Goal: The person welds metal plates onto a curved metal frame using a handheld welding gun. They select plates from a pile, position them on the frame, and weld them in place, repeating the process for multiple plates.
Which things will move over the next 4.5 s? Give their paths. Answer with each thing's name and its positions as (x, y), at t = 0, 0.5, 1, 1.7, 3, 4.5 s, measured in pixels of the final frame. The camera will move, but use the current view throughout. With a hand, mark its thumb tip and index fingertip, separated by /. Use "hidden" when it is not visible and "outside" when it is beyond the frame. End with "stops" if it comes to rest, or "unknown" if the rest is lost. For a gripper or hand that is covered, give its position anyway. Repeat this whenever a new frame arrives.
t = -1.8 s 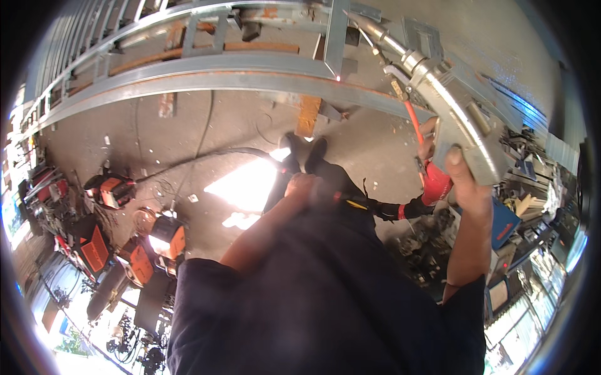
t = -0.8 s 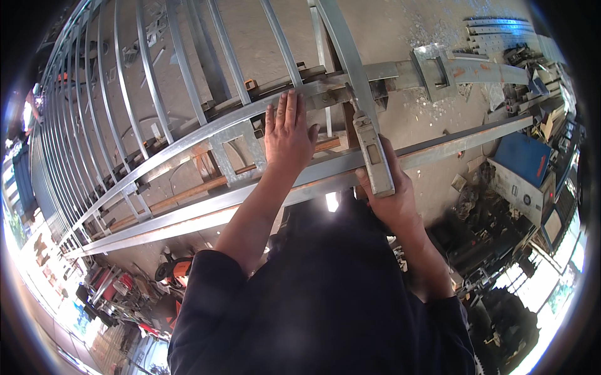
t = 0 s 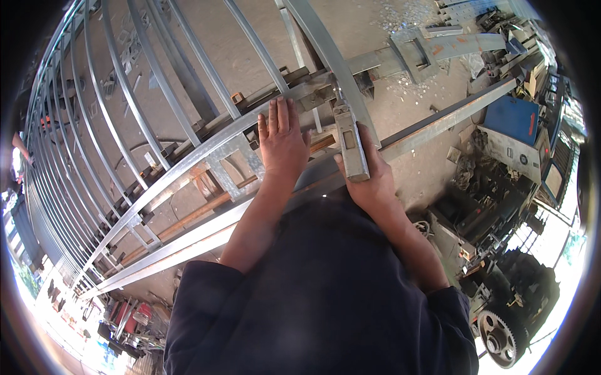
handheld welding gun with red grip and wrapped cable: (349, 141) (343, 139) (344, 144) (346, 150) (468, 113) hidden
left hand: (308, 131)/(288, 101) (306, 131)/(289, 99) (306, 134)/(289, 101) (306, 134)/(290, 100) (264, 50)/(248, 45) (260, 48)/(245, 45)
right hand: (340, 159)/(363, 123) (333, 158)/(358, 123) (332, 162)/(359, 127) (331, 166)/(362, 133) (480, 171)/(465, 138) unknown

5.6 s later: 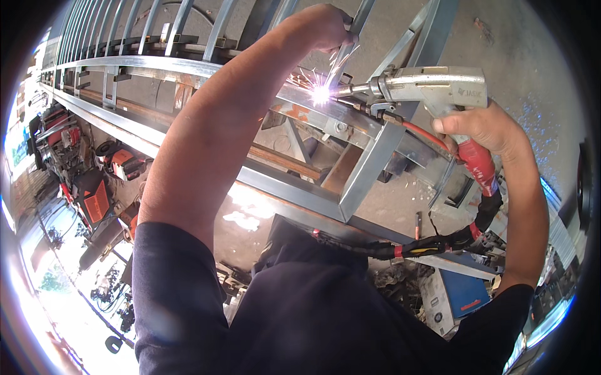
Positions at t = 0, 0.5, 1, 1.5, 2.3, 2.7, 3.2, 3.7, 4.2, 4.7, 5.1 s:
handheld welding gun with red grip and wrapped cable: (437, 89) (437, 91) (442, 96) (473, 110) (467, 276) (408, 268) (379, 231) (379, 227) (376, 225) (373, 229) (372, 233)
left hand: (353, 41)/(346, 30) (355, 39)/(348, 37) (354, 40)/(348, 37) (347, 42)/(344, 35) (416, 146)/(425, 137) (410, 147)/(424, 140) (411, 149)/(424, 143) (411, 147)/(425, 144) (418, 148)/(425, 141) (421, 151)/(429, 143) (424, 152)/(432, 144)
right hand: (437, 123)/(433, 116) (436, 124)/(433, 119) (440, 129)/(436, 121) (470, 147)/(465, 138) (444, 289)/(444, 277) (380, 281)/(388, 270) (357, 237)/(396, 217) (356, 232)/(397, 214) (352, 228)/(396, 214) (350, 232)/(392, 215) (348, 235)/(390, 220)

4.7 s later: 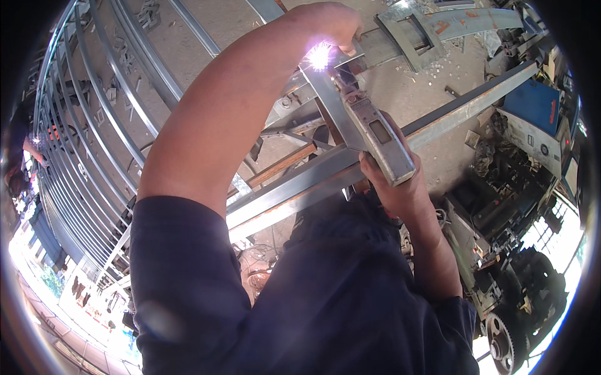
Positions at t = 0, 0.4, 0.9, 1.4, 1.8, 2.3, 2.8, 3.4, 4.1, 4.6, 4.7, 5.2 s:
handheld welding gun with red grip and wrapped cable: (377, 136) (381, 140) (383, 144) (386, 147) (389, 150) (390, 137) (395, 134) hidden outside outside stops
left hand: (356, 47)/(356, 37) (358, 46)/(358, 35) (360, 44)/(359, 32) (362, 42)/(361, 29) (364, 20)/(357, 5) (329, 163)/(320, 174) (395, 222)/(380, 200) (358, 233)/(355, 229) (259, 368)/(254, 360) (273, 333)/(271, 326) (277, 326)/(275, 319) (340, 232)/(339, 229)
right hand: (365, 157)/(378, 111) (368, 161)/(382, 115) (371, 164)/(386, 117) (374, 168)/(387, 122) (376, 175)/(388, 129) (381, 159)/(392, 113) (387, 164)/(387, 123) unknown

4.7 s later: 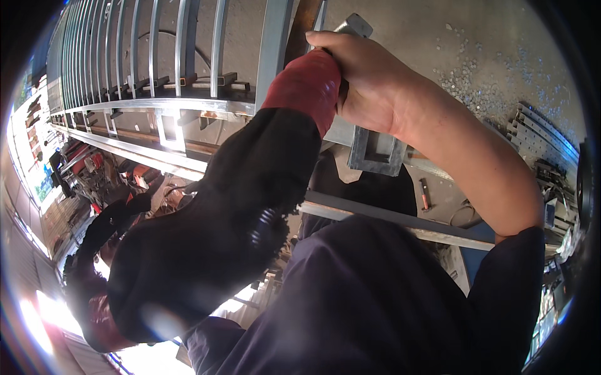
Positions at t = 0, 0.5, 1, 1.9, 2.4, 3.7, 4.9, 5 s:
handheld welding gun with red grip and wrapped cable: (346, 34) (345, 38) (349, 41) (345, 41) (336, 43) (351, 97) (212, 21) (210, 16)
left hand: (145, 246)/(147, 240) (217, 218)/(219, 214) (205, 215)/(208, 210) (180, 225)/(184, 219) (171, 234)/(175, 228) (159, 237)/(163, 230) (207, 205)/(205, 202) (206, 194)/(204, 191)
right hand: (308, 38)/(301, 57) (308, 45)/(298, 62) (312, 49)/(301, 61) (304, 48)/(292, 64) (295, 53)/(283, 71) (375, 65)/(341, 92) (218, 37)/(214, 35) (217, 30)/(213, 29)

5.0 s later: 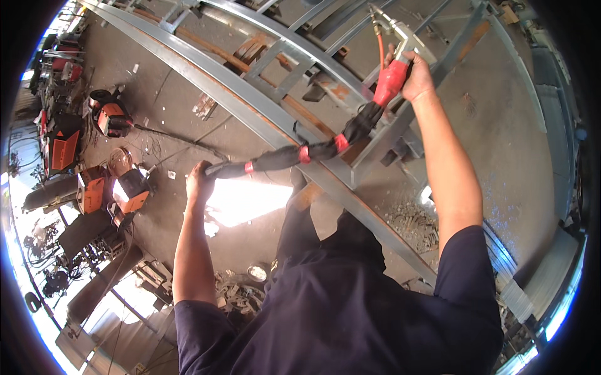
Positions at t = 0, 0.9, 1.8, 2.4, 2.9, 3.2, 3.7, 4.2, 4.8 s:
square metal plate with rectangular cutout: hidden hidden (348, 178) (348, 178) (348, 178) (348, 178) (348, 178) (358, 167) (367, 176)
solid dark metal plate: hidden hidden (357, 162) (359, 145) (362, 154) (364, 160) (367, 170) (342, 204) (328, 230)
solid dark metal plate: hidden hidden (371, 157) (371, 157) (371, 157) (370, 161) (350, 189) (337, 207) (316, 236)
left hand: (211, 171)/(209, 167) (249, 200)/(234, 192) (334, 252)/(329, 246) (314, 239)/(306, 227) (318, 231)/(311, 221) (321, 226)/(315, 216) (344, 209)/(336, 203) (335, 212)/(335, 211) (317, 241)/(316, 240)
right hand: (403, 53)/(389, 47) (399, 41)/(396, 41) (358, 204)/(361, 198) (356, 153)/(352, 140) (372, 144)/(375, 129) (370, 147)/(378, 134) (365, 173)/(363, 168) (354, 160)/(358, 150) (366, 175)/(369, 170)

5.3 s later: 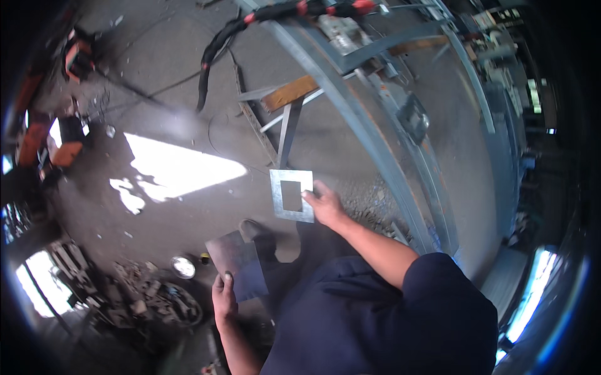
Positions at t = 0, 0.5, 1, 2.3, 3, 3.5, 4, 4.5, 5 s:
square metal plate with rectangular cutout: (292, 195) (408, 123) (414, 119) (414, 119) hidden hidden hidden hidden hidden
solid dark metal plate: (237, 265) (234, 255) (211, 144) outside outside hidden hidden hidden hidden
solid dark metal plate: (239, 269) (231, 259) (233, 142) outside outside outside hidden hidden hidden
left hand: (226, 273)/(232, 269) (204, 259)/(211, 267) (190, 164)/(192, 158) (94, 17)/(96, 28) (102, 6)/(104, 14) (85, 37)/(86, 44) (76, 22)/(77, 26) unknown
right hand: (303, 194)/(306, 189) (419, 125)/(418, 126) (335, 130)/(332, 118) outside outside outside unknown

